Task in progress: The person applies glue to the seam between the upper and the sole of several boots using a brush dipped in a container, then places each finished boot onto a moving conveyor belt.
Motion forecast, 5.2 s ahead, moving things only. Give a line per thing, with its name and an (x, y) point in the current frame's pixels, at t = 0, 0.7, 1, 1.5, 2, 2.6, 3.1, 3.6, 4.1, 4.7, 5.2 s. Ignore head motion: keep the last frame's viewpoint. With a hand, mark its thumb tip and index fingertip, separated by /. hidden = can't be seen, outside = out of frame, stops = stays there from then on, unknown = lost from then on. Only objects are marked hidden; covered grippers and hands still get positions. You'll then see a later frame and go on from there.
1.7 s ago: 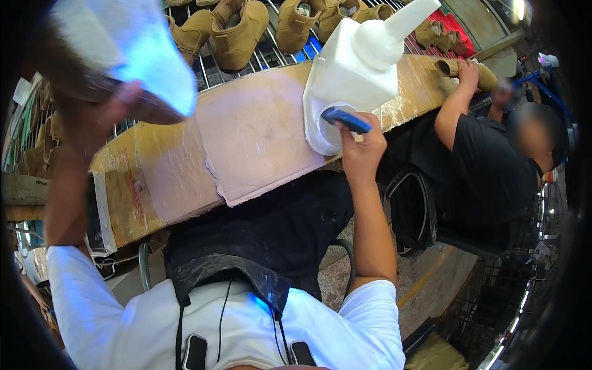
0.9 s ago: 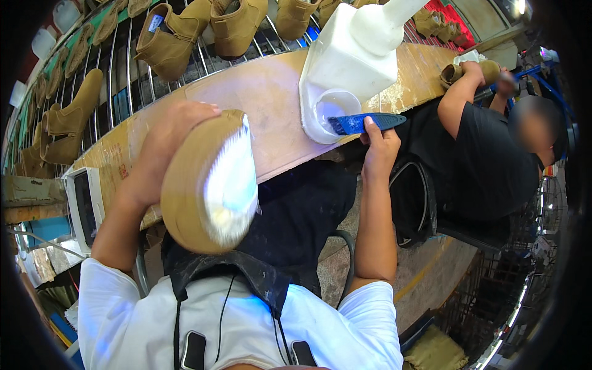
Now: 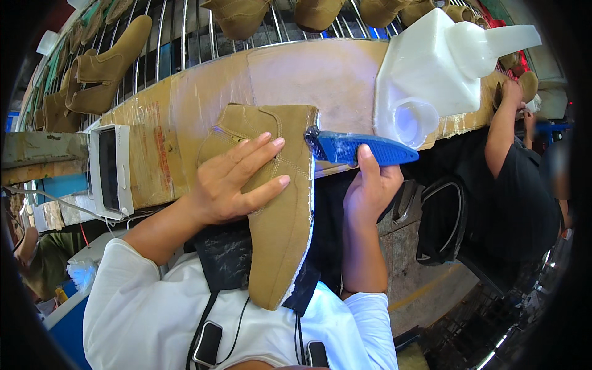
blue glue brush: (359, 149) (373, 196) (372, 206) (395, 219) (404, 215) (408, 301) (422, 224) (456, 282) (497, 243) (503, 213) (435, 145)
tan suede ankle boot: (273, 194) (275, 194) (277, 195) (282, 196) (287, 197) (300, 198) (311, 195) (341, 189) (357, 164) (372, 113) (254, 51)
left hand: (270, 185)/(286, 177) (273, 184)/(287, 175) (275, 185)/(290, 171) (276, 182)/(302, 168) (276, 177)/(309, 165) (276, 175)/(322, 149) (291, 172)/(323, 134) (300, 169)/(336, 114) (297, 158)/(340, 94) (306, 126)/(350, 58) (247, 114)/(242, 41)
right hand: (364, 149)/(363, 144) (374, 204)/(371, 189) (373, 215)/(373, 198) (392, 231)/(394, 206) (404, 227)/(403, 200) (401, 319)/(415, 284) (436, 254)/(425, 216) (454, 320)/(469, 270) (499, 299)/(508, 233) (498, 259)/(511, 202) (432, 149)/(440, 139)

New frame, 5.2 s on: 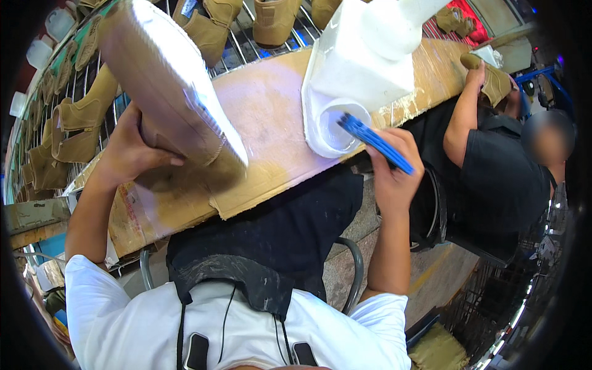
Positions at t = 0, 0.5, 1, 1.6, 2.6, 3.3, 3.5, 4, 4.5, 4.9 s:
blue glue brush: (375, 142) (354, 155) (352, 148) (325, 246) (302, 282) (289, 303) (282, 298) (279, 278) (323, 158) (280, 219)
tan suede ankle boot: (176, 102) (221, 196) (229, 213) (211, 212) (199, 225) (191, 235) (189, 234) (189, 225) (178, 220) (173, 218)
left hand: (179, 161)/(167, 93) (208, 246)/(218, 160) (212, 269)/(229, 175) (199, 271)/(218, 170) (188, 275)/(211, 173) (176, 266)/(202, 179) (176, 264)/(203, 182) (179, 255)/(198, 174) (156, 227)/(179, 169) (153, 221)/(177, 173)
right hand: (372, 147)/(378, 135) (367, 151)/(361, 148) (374, 161)/(370, 129) (328, 274)/(335, 236) (296, 315)/(315, 271) (272, 317)/(290, 284) (262, 311)/(280, 280) (263, 279)/(278, 263) (330, 164)/(326, 149) (285, 229)/(291, 200)

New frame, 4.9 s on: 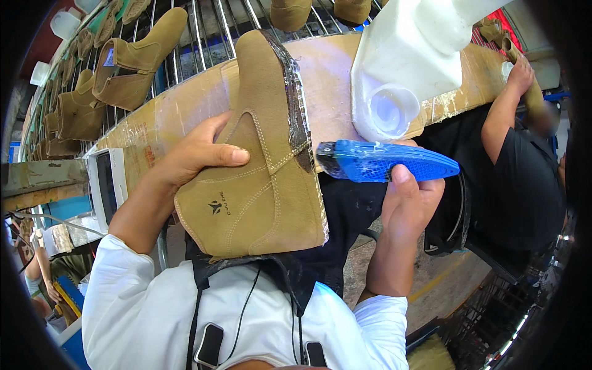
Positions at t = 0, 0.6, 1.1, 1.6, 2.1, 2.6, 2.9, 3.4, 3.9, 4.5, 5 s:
blue glue brush: (387, 162) (382, 182) (392, 250) (409, 267) (401, 283) (383, 231) (343, 123) (447, 177) (449, 168) (438, 176) (454, 194)
tan suede ankle boot: (259, 162) (255, 166) (243, 170) (240, 175) (222, 184) (204, 176) (226, 193) (184, 6) (222, 0) outside outside
tan suede ankle boot: (80, 111) (80, 111) (80, 111) (80, 111) (80, 111) (80, 111) (80, 111) (80, 111) (80, 111) (80, 111) (103, 76)
tan suede ankle boot: (133, 63) (133, 63) (133, 63) (133, 63) (133, 63) (133, 63) (133, 63) (133, 63) (133, 63) (142, 37) (158, 13)
left hand: (250, 155)/(262, 121) (243, 163)/(261, 122) (218, 138)/(250, 116) (205, 120)/(242, 118) (207, 143)/(270, 134) (185, 174)/(241, 161) (196, 172)/(247, 157) outside outside (157, 15)/(147, 18) (131, 76)/(119, 51)
right hand: (395, 168)/(395, 147) (376, 196)/(384, 174) (383, 271)/(402, 237) (393, 286)/(426, 257) (390, 295)/(420, 278) (397, 246)/(392, 203) (335, 143)/(344, 130) (463, 195)/(457, 177) (465, 183)/(458, 167) (454, 194)/(445, 179) (467, 210)/(455, 192)

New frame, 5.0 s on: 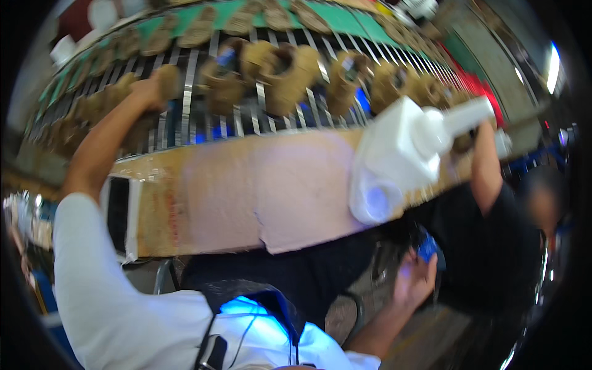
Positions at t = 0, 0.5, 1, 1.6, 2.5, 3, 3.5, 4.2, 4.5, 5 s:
blue glue brush: (427, 248) (408, 205) (397, 192) (382, 191) (385, 217) (323, 193) (326, 231) (336, 247) (343, 234) (342, 269)
tan suede ankle boot: (153, 97) (150, 97) (240, 110) (291, 167) (257, 257) (255, 260) (256, 262) stops
left hand: (166, 105)/(159, 74) (153, 102)/(158, 54) (220, 131)/(202, 54) (281, 217)/(270, 154) (254, 245)/(264, 226) (252, 251)/(265, 242) (255, 251)/(267, 245) (255, 249)/(268, 242) stops
right hand: (437, 258)/(428, 247) (402, 206)/(409, 205) (392, 190)/(394, 193) (377, 197)/(385, 192) (392, 211)/(388, 211) (327, 190)/(325, 194) (329, 233)/(327, 228) (342, 252)/(338, 242) (344, 238)/(345, 227) (343, 276)/(341, 264)

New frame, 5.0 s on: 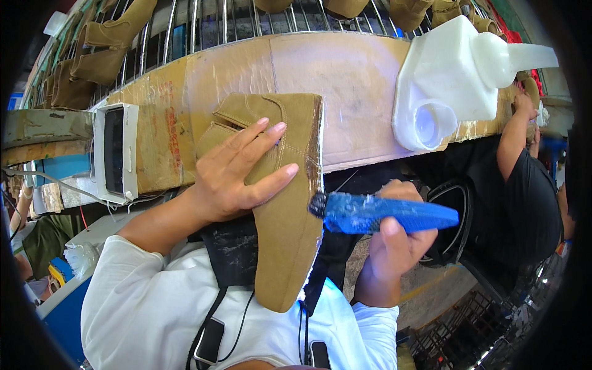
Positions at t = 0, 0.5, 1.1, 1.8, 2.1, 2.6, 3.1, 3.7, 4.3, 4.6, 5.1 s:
blue glue brush: (383, 213) (401, 222) (385, 241) (450, 286) (480, 270) (500, 222) (439, 138) (449, 131) (457, 200) (442, 228) (418, 259)
tan suede ankle boot: (279, 190) (289, 194) (305, 191) (346, 192) (368, 168) (389, 119) (283, 69) (326, 170) (326, 165) (340, 161) (332, 160)
left hand: (275, 174)/(294, 167) (281, 176)/(310, 157) (283, 166)/(314, 132) (304, 155)/(342, 110) (313, 149)/(351, 89) (322, 123)/(366, 57) (263, 116)/(260, 39) (307, 215)/(327, 116) (308, 217)/(325, 106) (327, 207)/(336, 84) (341, 177)/(335, 74)
right hand: (384, 224)/(382, 205) (406, 238)/(401, 209) (374, 259)/(395, 243) (460, 315)/(461, 272) (474, 321)/(490, 263) (494, 247)/(504, 213) (440, 146)/(449, 133) (467, 134)/(458, 126) (464, 220)/(458, 193) (443, 250)/(443, 222) (400, 267)/(429, 248)

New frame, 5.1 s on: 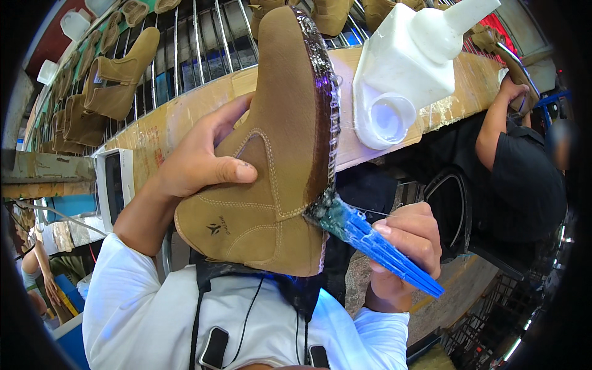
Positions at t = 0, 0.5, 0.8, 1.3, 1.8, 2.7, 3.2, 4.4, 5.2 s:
blue glue brush: (373, 242) (386, 218) (431, 145) (384, 162) (365, 198) (397, 248) (391, 232) (377, 211) (445, 170)
tan suede ankle boot: (273, 166) (269, 170) (249, 168) (246, 162) (245, 167) (238, 185) (220, 185) (239, 185) (185, 29)
left hand: (263, 174)/(274, 98) (264, 171)/(273, 108) (238, 154)/(252, 110) (237, 136)/(246, 105) (233, 134)/(251, 109) (220, 125)/(266, 127) (231, 132)/(281, 131) (219, 171)/(238, 116) (192, 6)/(193, 4)
right hand: (357, 254)/(382, 229) (372, 226)/(389, 197) (425, 145)/(429, 140) (397, 162)/(395, 152) (369, 213)/(367, 191) (390, 271)/(412, 240) (388, 246)/(402, 220) (381, 223)/(376, 192) (463, 183)/(454, 171)

